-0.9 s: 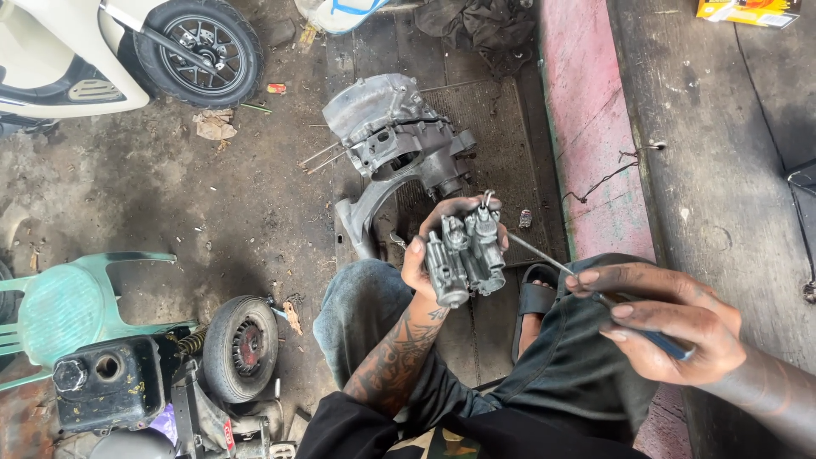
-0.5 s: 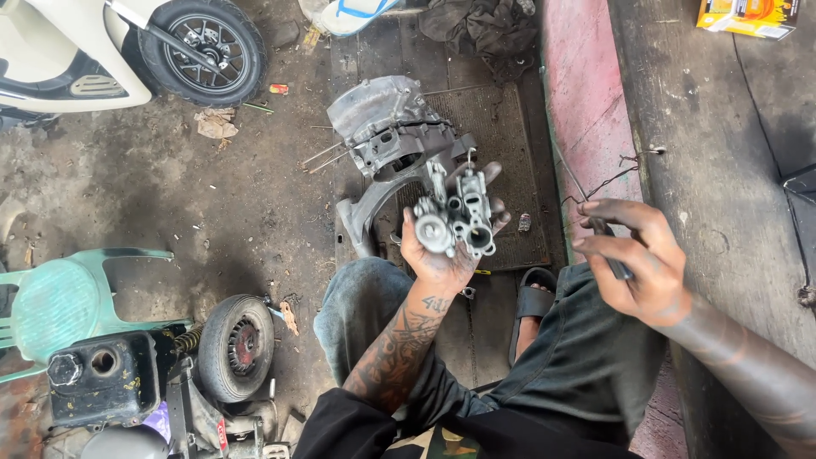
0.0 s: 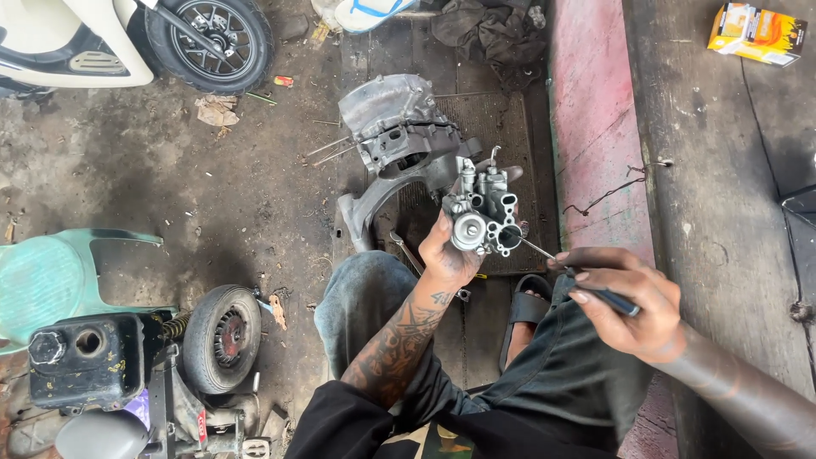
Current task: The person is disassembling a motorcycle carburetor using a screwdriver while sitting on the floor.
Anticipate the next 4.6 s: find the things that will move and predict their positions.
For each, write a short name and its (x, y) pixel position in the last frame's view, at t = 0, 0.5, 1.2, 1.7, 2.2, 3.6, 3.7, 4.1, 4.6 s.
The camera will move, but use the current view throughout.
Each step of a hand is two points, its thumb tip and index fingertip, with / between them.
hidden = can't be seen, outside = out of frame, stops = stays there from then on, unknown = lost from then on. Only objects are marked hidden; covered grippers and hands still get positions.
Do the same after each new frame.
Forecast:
silver metal carburetor: (483, 212) (492, 220) (502, 231) (500, 235) (491, 231) (527, 254) (530, 254) (527, 243) (529, 245)
black-handled screwdriver: (580, 278) (555, 291) (621, 304) (622, 255) (620, 263) (593, 292) (589, 297) (559, 285) (558, 286)
left hand: (450, 221)/(482, 172) (459, 231)/(494, 167) (478, 240)/(514, 179) (473, 243)/(516, 181) (454, 232)/(512, 182) (507, 272)/(549, 206) (513, 273)/(551, 207) (506, 257)/(544, 198) (515, 252)/(545, 205)
right hand: (574, 297)/(592, 281) (553, 303)/(550, 289) (622, 326)/(634, 300) (624, 274)/(646, 258) (624, 287)/(645, 274) (596, 310)/(603, 297) (587, 315)/(593, 304) (560, 320)/(569, 313) (566, 333)/(565, 319)

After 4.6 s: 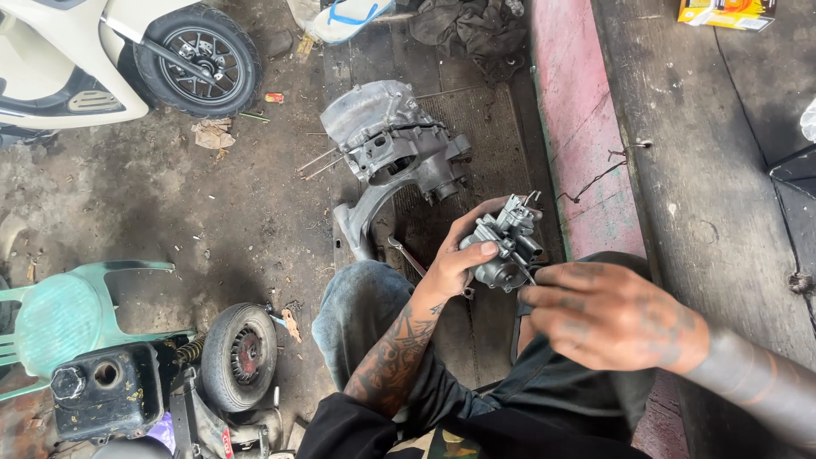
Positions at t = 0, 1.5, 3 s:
silver metal carburetor: (505, 244) (478, 251) (481, 256)
left hand: (490, 252)/(518, 202) (463, 284)/(478, 192) (477, 292)/(481, 199)
right hand: (548, 329)/(543, 315) (520, 332)/(546, 318) (558, 356)/(546, 336)

